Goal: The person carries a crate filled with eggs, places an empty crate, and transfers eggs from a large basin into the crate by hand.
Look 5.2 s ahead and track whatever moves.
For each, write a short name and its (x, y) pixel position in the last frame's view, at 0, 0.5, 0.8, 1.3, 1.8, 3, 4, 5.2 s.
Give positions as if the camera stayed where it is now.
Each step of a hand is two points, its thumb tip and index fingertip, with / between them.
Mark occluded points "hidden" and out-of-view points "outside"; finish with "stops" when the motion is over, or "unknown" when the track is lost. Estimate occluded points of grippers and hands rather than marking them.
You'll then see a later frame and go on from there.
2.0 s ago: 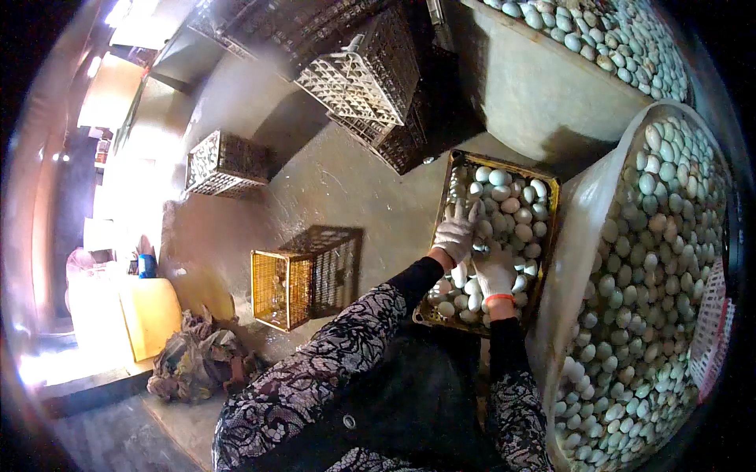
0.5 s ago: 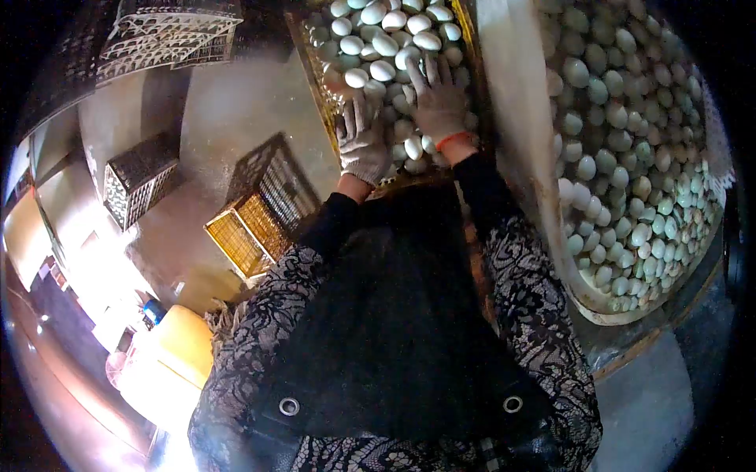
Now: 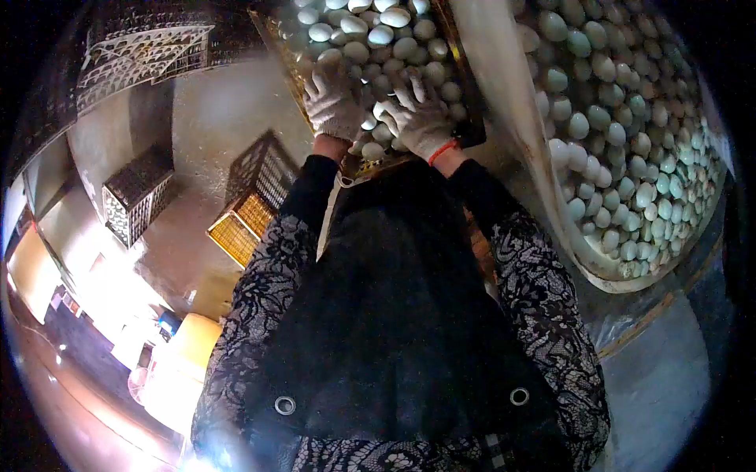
handful of pale eggs: hidden hidden hidden (558, 143) (567, 156) (386, 144) hidden hidden
left hand: (367, 92)/(345, 65) (373, 95)/(368, 68) (590, 129)/(600, 116) (523, 75)/(523, 72) (554, 98)/(541, 89) (358, 129)/(365, 113) (347, 100)/(347, 93) (365, 144)/(386, 126)
right hand: (385, 117)/(384, 105) (535, 217)/(548, 191) (597, 157)/(595, 128) (570, 165)/(559, 142) (577, 190)/(569, 152) (405, 168)/(403, 148) (449, 122)/(450, 105) (423, 211)/(414, 193)

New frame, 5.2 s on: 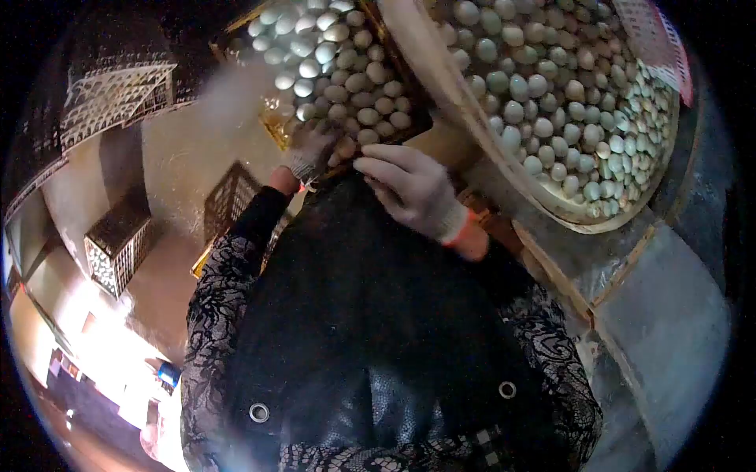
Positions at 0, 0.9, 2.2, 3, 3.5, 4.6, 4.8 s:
small handful of pale eggs: hidden (499, 87) (352, 118) hidden hidden hidden hidden
single pale egg: hidden hidden hidden (286, 161) (267, 197) (236, 268) (224, 298)
left hand: (324, 151)/(340, 131) (335, 148)/(335, 124) (342, 152)/(337, 145) (276, 153)/(283, 145) (257, 183)/(267, 181) (227, 268)/(229, 262) (237, 280)/(229, 279)
right hand: (378, 179)/(366, 163) (493, 82)/(497, 70) (358, 135)/(353, 117) (346, 141)/(351, 130) (295, 103)/(300, 80) (291, 121)/(276, 104) (296, 131)/(277, 117)

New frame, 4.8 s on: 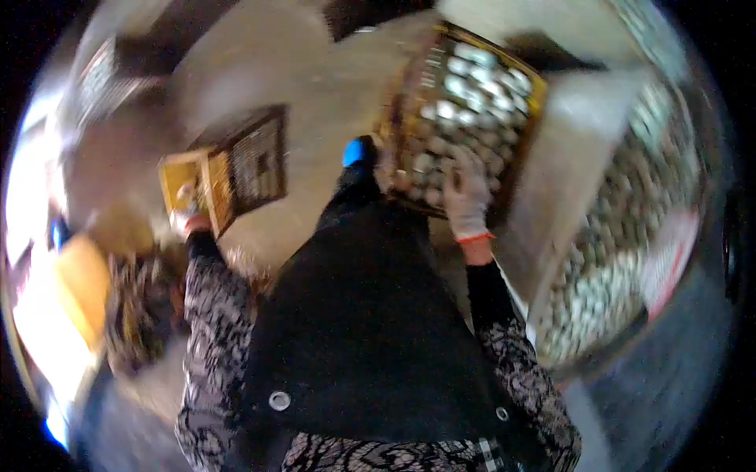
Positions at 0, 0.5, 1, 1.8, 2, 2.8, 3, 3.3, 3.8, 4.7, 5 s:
small handful of pale eggs: hidden hidden hidden (573, 230) (606, 245) (507, 81) (527, 83) (520, 83) (508, 83) hidden hidden
left hand: (210, 211)/(201, 204) (341, 119)/(341, 109) (376, 134)/(380, 124) (493, 106)/(515, 99) (507, 96)/(527, 89) (510, 113)/(524, 100) (505, 108)/(520, 95) (512, 103)/(523, 91) (469, 77)/(484, 72) (428, 43)/(443, 37) (478, 43)/(479, 41)
right hand: (450, 167)/(455, 147) (587, 247)/(600, 246) (579, 226)/(602, 222) (574, 234)/(582, 225) (612, 252)/(610, 243) (506, 80)/(516, 73) (536, 92)/(537, 94) (531, 100)/(540, 93) (520, 117)/(523, 113) (438, 59)/(443, 51) (479, 77)/(491, 66)

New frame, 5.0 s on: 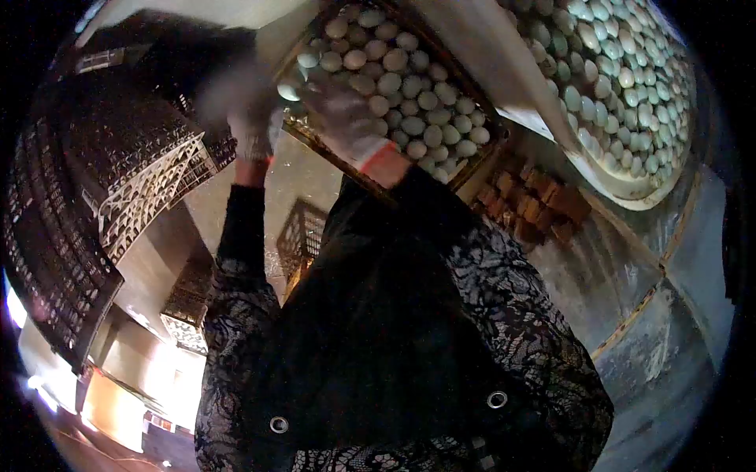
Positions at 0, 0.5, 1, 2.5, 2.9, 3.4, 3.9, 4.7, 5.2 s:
yellow crate filled with eggs: (390, 94) (386, 108) (380, 103) (193, 316) (190, 328) (183, 331) (188, 317) (188, 315) (182, 321)
left hand: (270, 88)/(269, 81) (321, 46)/(318, 35) (316, 52)/(316, 38) (210, 377)/(213, 367) (208, 381)/(211, 376) (202, 376)/(205, 371) (205, 364)/(204, 357) (209, 359)/(210, 352) (199, 364)/(201, 357)
right hand: (312, 106)/(302, 85) (459, 165)/(464, 165) (468, 161)/(463, 161) (133, 302)/(144, 297) (130, 311)/(139, 309) (125, 324)/(133, 323) (140, 310)/(143, 296) (132, 311)/(137, 299) (125, 316)/(136, 308)

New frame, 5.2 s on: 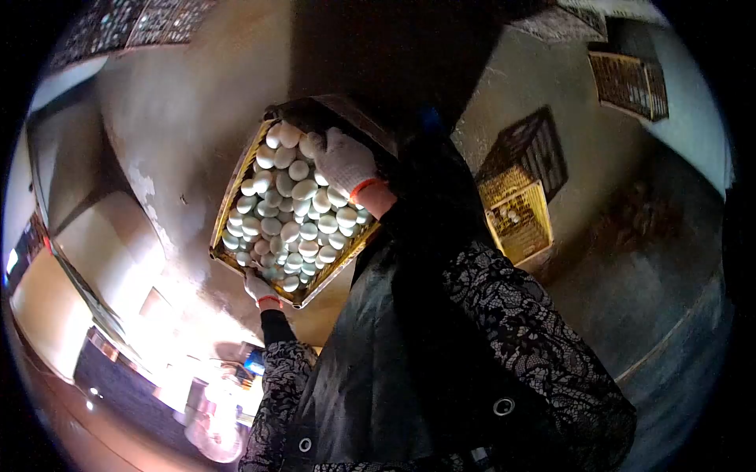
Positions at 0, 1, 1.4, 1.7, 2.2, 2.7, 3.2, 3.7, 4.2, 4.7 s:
yellow crate filled with eggs: (295, 206) (273, 200) (291, 192) stops
beige perforated plastic crate: (360, 265) (360, 265) (360, 265) (360, 265) hidden hidden hidden (700, 114) (663, 83) (689, 104)
left hand: (245, 265)/(254, 258) (246, 265)/(251, 257) (295, 239)/(299, 231) (512, 96)/(501, 80) unknown
right hand: (312, 138)/(330, 148) (475, 195)/(480, 187) (519, 273)/(520, 276) (561, 240)/(558, 239) (652, 198)/(645, 190) (660, 194)/(655, 193) (692, 179)/(691, 175) (688, 194)/(685, 192) (711, 187)/(709, 184) unknown

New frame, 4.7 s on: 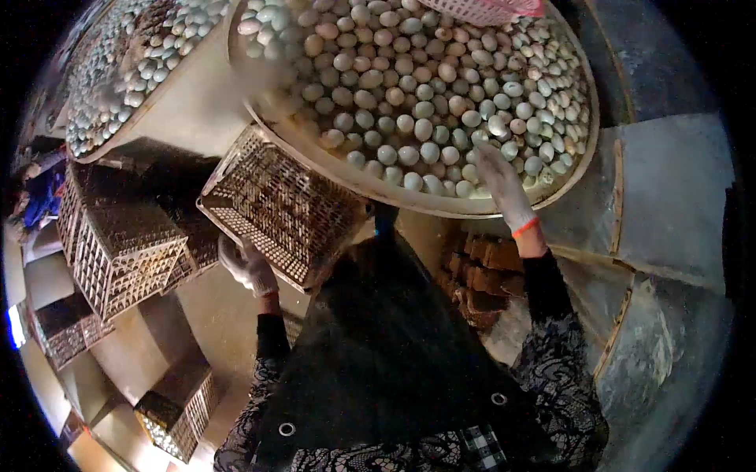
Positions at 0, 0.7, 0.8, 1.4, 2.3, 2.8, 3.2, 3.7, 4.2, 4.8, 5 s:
double handful of pale eggs: hidden (425, 152) (425, 152) (421, 136) (421, 130) (422, 121) (269, 163) (272, 181) (285, 181) (271, 149) (271, 149)
left hand: (242, 242)/(226, 236) (415, 159)/(396, 113) (417, 151)/(399, 108) (426, 120)/(412, 112) (435, 112)/(421, 107) (430, 93)/(409, 95) (250, 148)/(247, 138) (261, 178)/(253, 180) (282, 176)/(271, 171) (231, 152)/(222, 142) (338, 119)/(338, 107)
right hand: (478, 165)/(475, 152) (453, 133)/(446, 121) (449, 113)/(434, 127) (437, 110)/(419, 116) (433, 94)/(406, 105) (441, 99)/(414, 101) (276, 139)/(269, 135) (262, 171)/(262, 170) (287, 176)/(278, 170) (283, 199)/(274, 194) (404, 128)/(400, 113)

